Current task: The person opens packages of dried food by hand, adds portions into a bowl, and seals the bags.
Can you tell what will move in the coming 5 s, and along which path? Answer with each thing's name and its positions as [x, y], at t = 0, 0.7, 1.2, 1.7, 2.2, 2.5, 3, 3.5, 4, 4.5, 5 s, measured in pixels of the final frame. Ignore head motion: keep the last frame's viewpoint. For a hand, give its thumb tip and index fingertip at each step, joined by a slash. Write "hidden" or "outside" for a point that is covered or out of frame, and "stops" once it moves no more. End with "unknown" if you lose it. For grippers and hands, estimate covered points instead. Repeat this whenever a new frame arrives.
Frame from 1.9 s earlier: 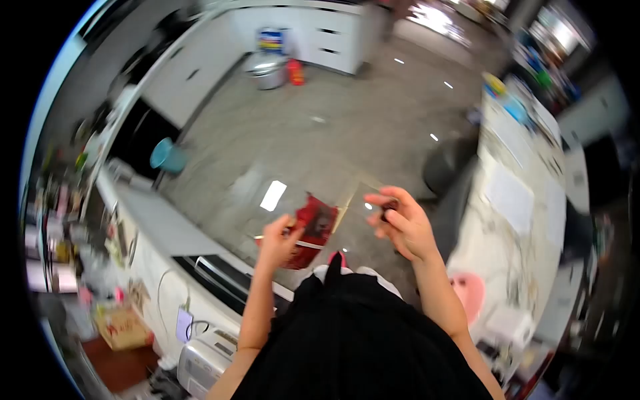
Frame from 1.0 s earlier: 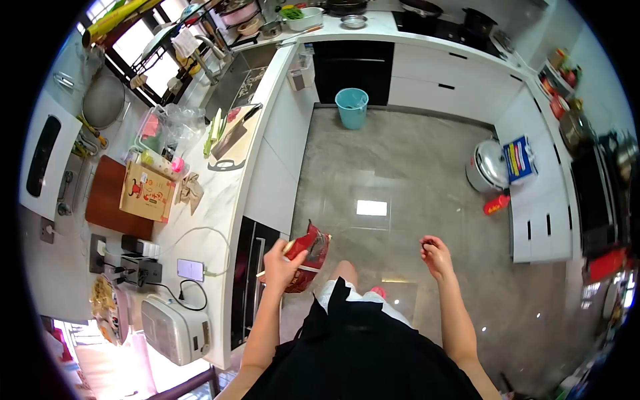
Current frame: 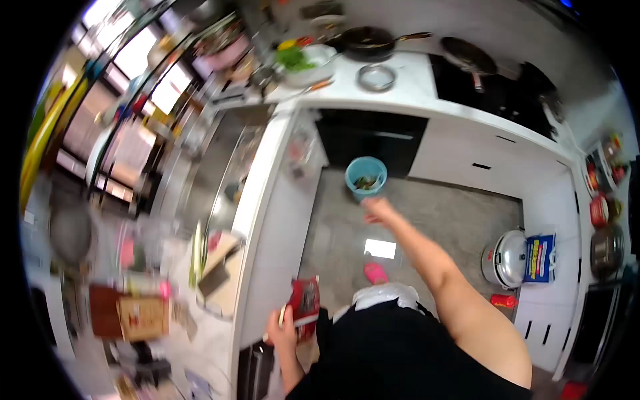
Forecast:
red bag of dried dates: [304, 307] [297, 289] [267, 396] outside outside outside outside outside outside outside outside
left hand: [288, 309]/[284, 313] [276, 304]/[271, 305] outside outside outside outside outside outside outside outside outside
right hand: [361, 201]/[363, 205] [301, 281]/[295, 278] [259, 383]/[258, 379] outside outside outside outside outside outside outside outside

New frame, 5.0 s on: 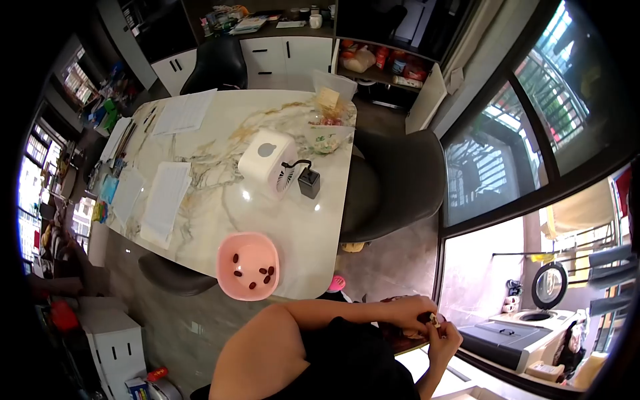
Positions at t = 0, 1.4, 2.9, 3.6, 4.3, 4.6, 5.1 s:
red bag of dried dates: [410, 328] [509, 164] [390, 74] [392, 40] [393, 42] [398, 49] [399, 65]
small pink clip: hidden hidden [346, 101] [386, 42] [391, 44] [400, 52] hidden
left hand: [426, 331]/[431, 316] [501, 170]/[499, 167] [388, 92]/[384, 92] [388, 55]/[385, 55] [392, 50]/[389, 51] [396, 48]/[394, 48] [384, 72]/[379, 70]
right hand: [430, 324]/[439, 332] [521, 163]/[519, 161] [348, 101]/[345, 100] [389, 42]/[382, 40] [394, 44]/[388, 42] [406, 55]/[389, 50] [403, 66]/[402, 70]

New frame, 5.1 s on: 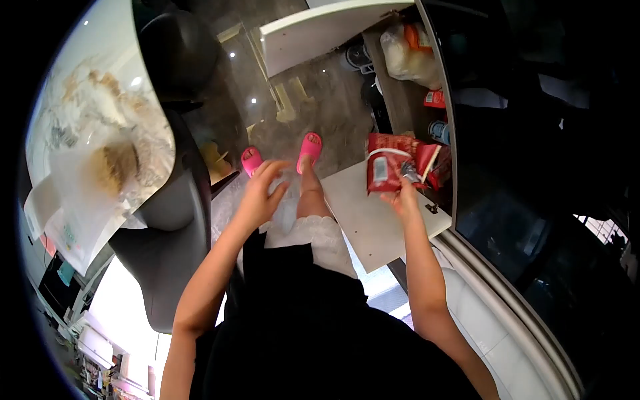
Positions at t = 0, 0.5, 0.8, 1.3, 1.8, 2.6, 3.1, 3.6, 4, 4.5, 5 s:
red bag of dried dates: [398, 164] [425, 134] [431, 152] [435, 184] hidden hidden hidden hidden hidden hidden hidden
plain translucent zip bag of yellow dried food: [98, 175] [98, 175] [98, 175] [98, 175] [110, 180] [131, 183] [143, 195] [137, 200] [144, 198] [157, 213] [178, 289]
left hand: [286, 186]/[289, 167] [266, 200]/[271, 186] [272, 210]/[271, 200] [140, 244]/[144, 242] [75, 228]/[78, 224] [97, 250]/[102, 244] [101, 247]/[107, 246] [108, 251]/[114, 254] [120, 248]/[128, 249] [136, 270]/[151, 265] [172, 349]/[185, 347]
right hand: [401, 173]/[395, 171] [426, 133]/[427, 136] [438, 126]/[438, 129] [383, 141]/[377, 137] [79, 232]/[82, 227] [92, 236]/[102, 230] [104, 233]/[111, 228] [103, 246]/[112, 242] [116, 250]/[118, 241] [139, 279]/[143, 262] [147, 351]/[136, 341]

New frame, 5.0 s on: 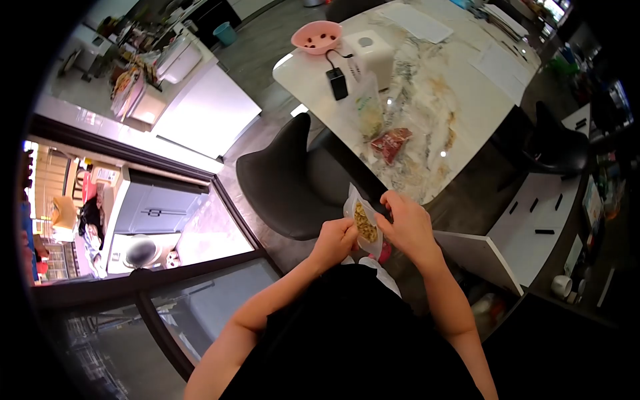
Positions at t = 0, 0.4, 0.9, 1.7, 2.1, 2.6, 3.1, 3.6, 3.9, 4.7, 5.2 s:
plain translucent zip bag of yellow dried food: [364, 223] [259, 209] [166, 181] [198, 107] [217, 81] [229, 67] [251, 42] [277, 34] [281, 27] [277, 21] [277, 21]
handful of yellow dried pieces: hidden hidden hidden hidden hidden hidden hidden [265, 7] [267, 2] [323, 45] [311, 28]
left hand: [354, 227]/[353, 238] [230, 225]/[234, 235] [152, 194]/[168, 173] [173, 103]/[190, 96] [201, 75]/[215, 74] [216, 58]/[230, 61] [241, 34]/[253, 37] [264, 18]/[274, 23] [271, 10]/[280, 14] [267, 4]/[278, 8] [272, 5]/[281, 7]
right hand: [381, 214]/[387, 205] [249, 193]/[246, 191] [137, 171]/[131, 167] [178, 102]/[182, 89] [195, 74]/[198, 71] [213, 55]/[220, 53] [240, 27]/[243, 27] [264, 3]/[265, 5] outside [324, 39]/[327, 42] [315, 22]/[320, 21]

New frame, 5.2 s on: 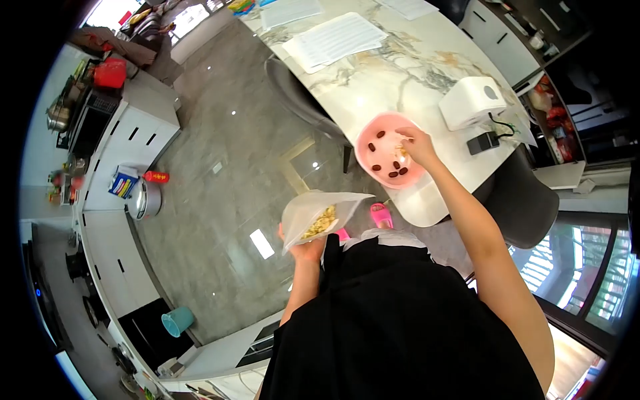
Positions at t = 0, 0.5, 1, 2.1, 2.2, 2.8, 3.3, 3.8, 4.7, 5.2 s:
plain translucent zip bag of yellow dried food: [316, 218] [333, 212] [346, 223] [409, 214] [424, 208] [542, 278] [578, 294] [584, 265] [593, 188] [586, 157]
left hand: [283, 221]/[298, 204] [297, 210]/[319, 197] [307, 212]/[331, 203] [371, 206]/[388, 201] [399, 198]/[415, 199] [534, 256]/[537, 255] [575, 290]/[579, 289] [582, 262]/[584, 261] [591, 193]/[592, 190] [586, 163]/[586, 160]
right hand: [404, 140]/[398, 132] [360, 232]/[349, 222] [350, 231]/[340, 219] [466, 211]/[459, 186] [474, 210]/[473, 200] [546, 292]/[548, 293] [574, 308]/[575, 308] [586, 267]/[587, 267] [595, 194]/[595, 192] [590, 164]/[591, 164]

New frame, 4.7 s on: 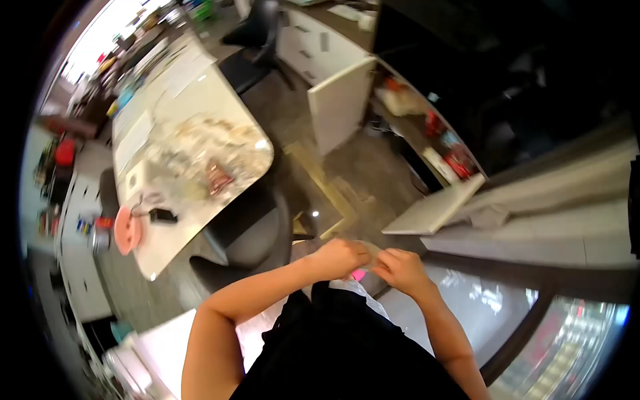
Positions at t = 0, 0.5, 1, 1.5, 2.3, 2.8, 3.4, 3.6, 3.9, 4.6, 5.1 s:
plain translucent zip bag of yellow dried food: [366, 255] [348, 185] [356, 129] [369, 119] [413, 119] [420, 116] hidden hidden hidden hidden hidden
clear zip bag with green label: [188, 188] [188, 188] [188, 188] [188, 188] [188, 188] [188, 188] [184, 192] [180, 183] [194, 202] [204, 288] [195, 362]
left hand: [359, 267]/[362, 260] [337, 200]/[342, 194] [353, 148]/[355, 143] [374, 129]/[375, 125] [324, 168]/[319, 156] [312, 193]/[304, 187] [266, 231]/[263, 228] [244, 258]/[240, 254] [198, 258]/[198, 257] [163, 323]/[173, 323] [174, 394]/[181, 394]
right hand: [378, 269]/[383, 265] [372, 196]/[379, 194] [368, 136]/[374, 135] [384, 124]/[388, 123] [421, 121]/[420, 121] [421, 123]/[417, 127] [168, 180]/[178, 176] [157, 202]/[166, 193] [165, 210]/[170, 210] [164, 324]/[167, 322] [173, 395]/[176, 393]

